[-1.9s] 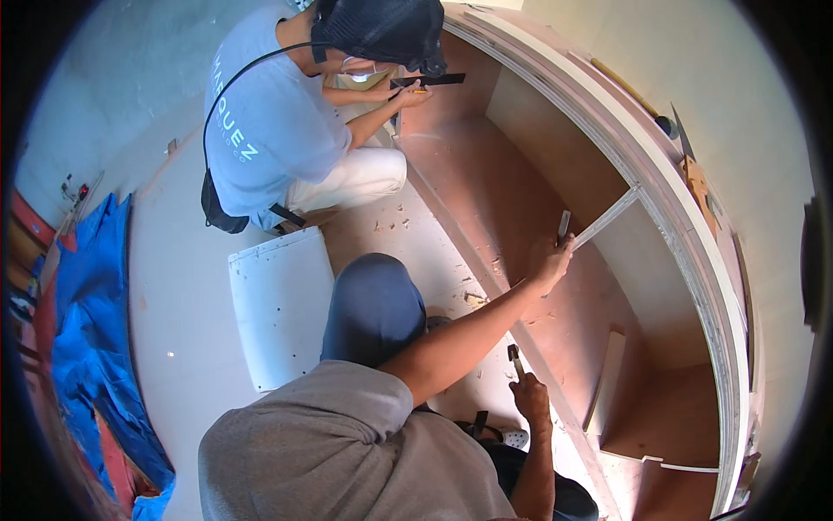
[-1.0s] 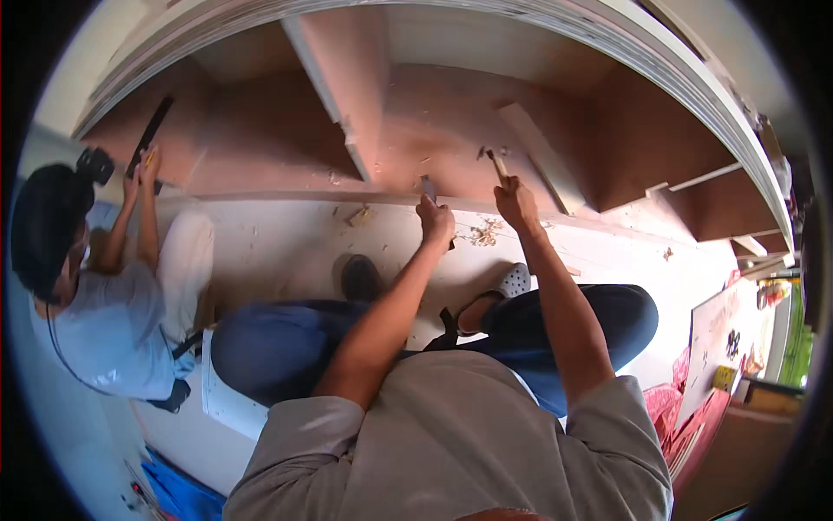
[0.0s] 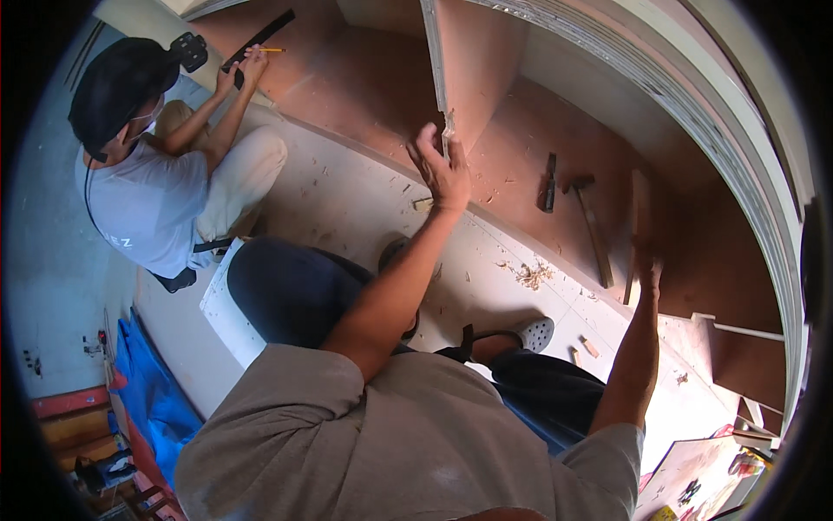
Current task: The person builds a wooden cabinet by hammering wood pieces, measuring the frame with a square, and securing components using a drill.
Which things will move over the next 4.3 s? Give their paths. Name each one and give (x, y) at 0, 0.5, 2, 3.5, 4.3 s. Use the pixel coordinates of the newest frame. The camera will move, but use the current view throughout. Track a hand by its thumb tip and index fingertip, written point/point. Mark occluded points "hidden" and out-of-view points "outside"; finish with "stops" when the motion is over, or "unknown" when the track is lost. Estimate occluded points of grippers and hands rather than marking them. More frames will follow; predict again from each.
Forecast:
claw hammer with wooden handle: (592, 228) (592, 228) hidden (597, 238) (595, 260)
short plywood piece: (638, 234) (551, 199) (475, 136) (478, 139) (472, 134)
left hand: (463, 142)/(439, 130) (401, 139)/(412, 140) (393, 80)/(402, 88) (438, 133)/(440, 130) (404, 118)/(414, 116)
right hand: (631, 242)/(642, 241) (573, 243)/(586, 194) (498, 155)/(514, 147) (592, 249)/(589, 259) (594, 243)/(599, 244)

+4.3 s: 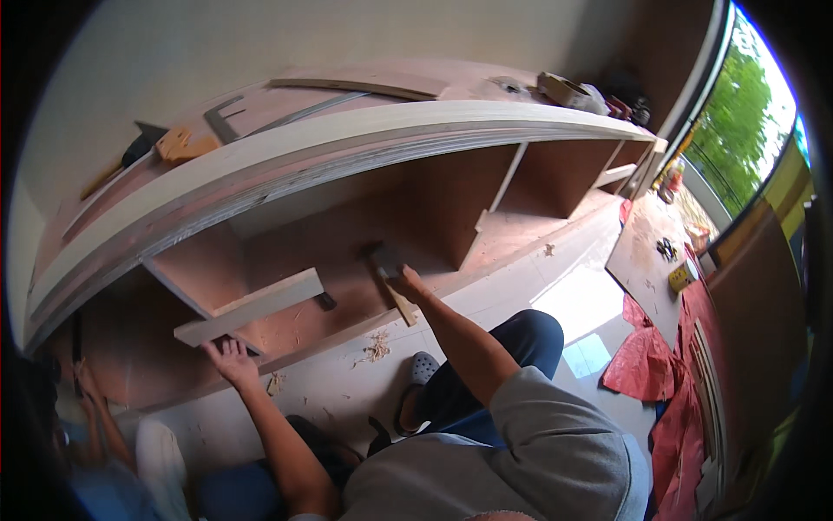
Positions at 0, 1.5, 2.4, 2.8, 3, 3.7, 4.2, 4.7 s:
claw hammer with wooden handle: (394, 287) hidden (377, 279) (377, 279) (377, 279) hidden hidden hidden
short plywood piece: (250, 307) (306, 260) (405, 225) stops
long plywood strip: (351, 125) (351, 125) (328, 110) (350, 117) (365, 129) (348, 228) (322, 237) (378, 242)
left hand: (205, 337)/(211, 331) (299, 289)/(294, 290) (332, 164)/(284, 130) (338, 171)/(303, 109) (363, 185)/(334, 119) (325, 286)/(306, 256) (279, 295)/(259, 267) (249, 311)/(233, 290)
right hand: (385, 279)/(390, 275) (432, 282)/(439, 277) (552, 149)/(526, 148) (569, 140)/(548, 138) (591, 148)/(572, 143) (536, 174)/(518, 172) (504, 184)/(488, 179) (483, 217)/(467, 205)

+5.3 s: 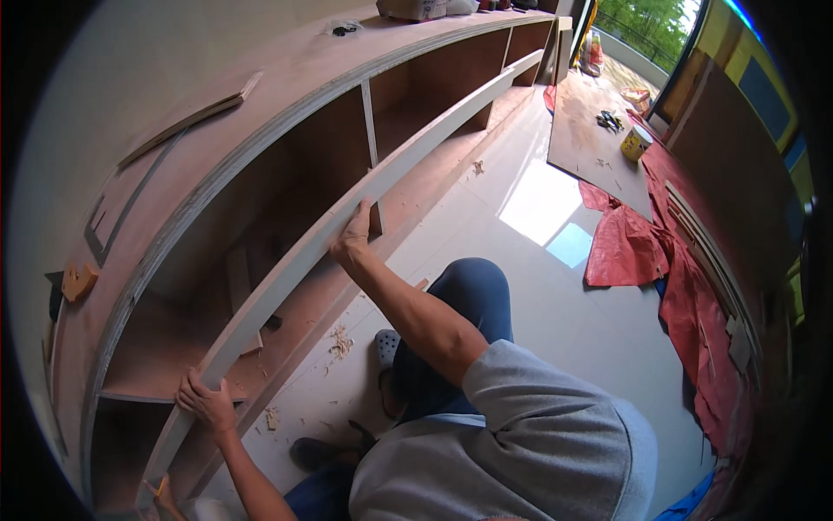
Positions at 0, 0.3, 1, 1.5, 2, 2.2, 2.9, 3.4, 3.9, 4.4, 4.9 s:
long plywood strip: (319, 240) (319, 237) (354, 209) (349, 233) (347, 218) (364, 210) (355, 211) (328, 233) (329, 234) (313, 250) (265, 288)
left hand: (214, 380)/(188, 368) (217, 378)/(190, 364) (293, 274)/(275, 274) (290, 297)/(275, 298) (282, 297)/(265, 301) (292, 293)/(275, 295) (283, 291)/(266, 292) (279, 284)/(264, 289) (282, 282)/(268, 286) (282, 284)/(268, 275) (194, 441)/(201, 416)
right hand: (371, 196)/(344, 197) (365, 200)/(338, 199) (413, 169)/(426, 179) (424, 134)/(444, 142) (412, 130)/(433, 138) (425, 131)/(449, 136) (416, 131)/(440, 137) (426, 127)/(438, 135) (416, 133)/(431, 143) (417, 140)/(419, 143) (404, 147)/(398, 148)

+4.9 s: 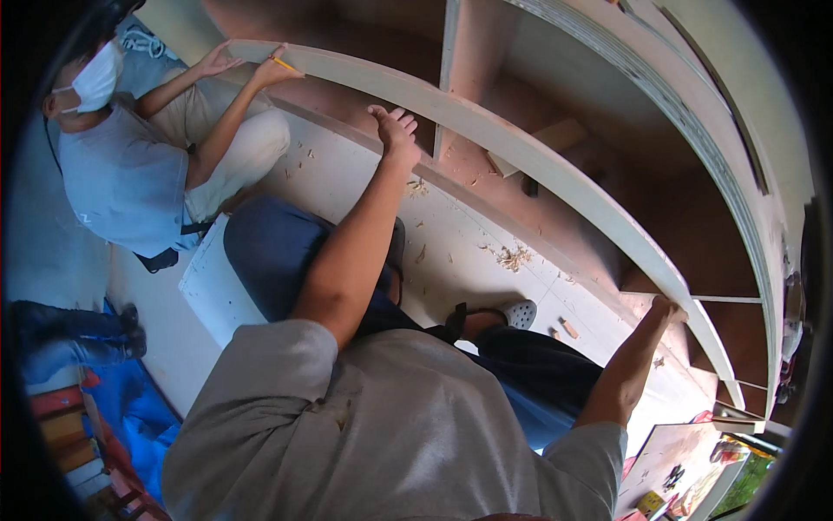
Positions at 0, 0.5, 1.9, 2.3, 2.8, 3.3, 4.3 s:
long plywood strip: (534, 159) (532, 167) (589, 191) stops
left hand: (367, 107)/(395, 110) (376, 94)/(398, 82) (407, 129)/(409, 139) (544, 241)/(533, 229) (635, 262)/(628, 254) (562, 183)/(558, 177) (666, 323)/(672, 315)
right hand: (684, 299)/(682, 290) (684, 296)/(681, 291) (638, 288)/(632, 284) (602, 306)/(600, 307) (607, 324)/(603, 328) (582, 335)/(580, 337) (682, 354)/(693, 329)

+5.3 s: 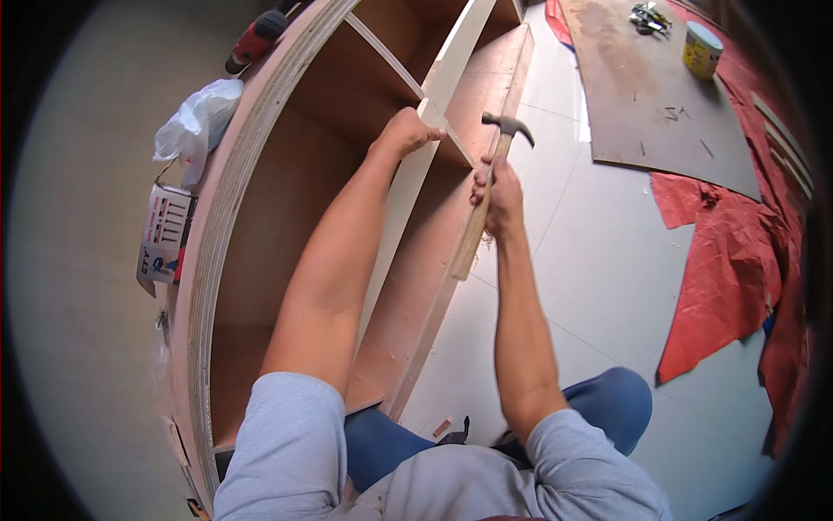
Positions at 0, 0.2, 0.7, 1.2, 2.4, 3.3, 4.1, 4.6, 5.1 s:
claw hammer with wooden handle: (485, 189) (456, 198) (456, 192) (444, 201) (440, 187) (451, 207) (219, 118) (189, 276) (199, 322)
long plywood strip: (394, 228) (373, 245) (352, 262) (358, 263) (362, 265) (388, 248) (404, 298) (361, 354) (380, 341)
left hand: (441, 140)/(425, 131) (441, 136)/(437, 129) (434, 136)/(432, 129) (438, 134)/(434, 129) (436, 134)/(427, 135) (411, 179)/(386, 175) (363, 341)/(358, 331) (340, 370)/(325, 374) (317, 468)/(317, 443)
right hand: (500, 152)/(482, 157) (474, 163)/(456, 169) (488, 156)/(464, 156) (461, 162)/(443, 167) (451, 155)/(442, 170) (464, 170)/(449, 180) (246, 101)/(200, 96) (188, 270)/(173, 268) (224, 335)/(202, 319)

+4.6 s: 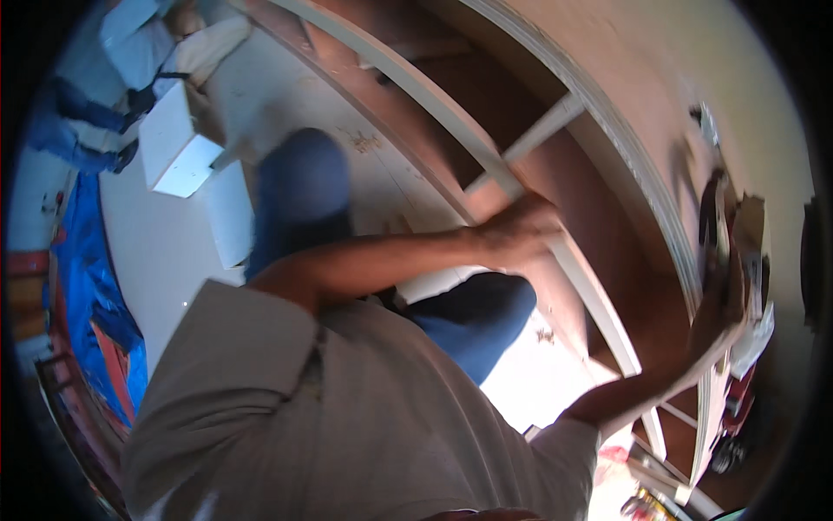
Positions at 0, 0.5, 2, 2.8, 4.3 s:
claw hammer with wooden handle: (718, 247) (695, 291) (506, 248) (706, 214) (613, 50)
long plywood strip: (521, 195) (507, 184) (505, 189) (509, 173) (429, 97)
left hand: (547, 237)/(553, 224) (416, 96)/(438, 92) (417, 97)/(437, 95) (439, 98)/(447, 107) (302, 4)/(294, 5)
right hand: (721, 262)/(735, 242) (671, 312)/(694, 299) (493, 246)/(506, 243) (681, 256)/(697, 225) (595, 31)/(616, 32)

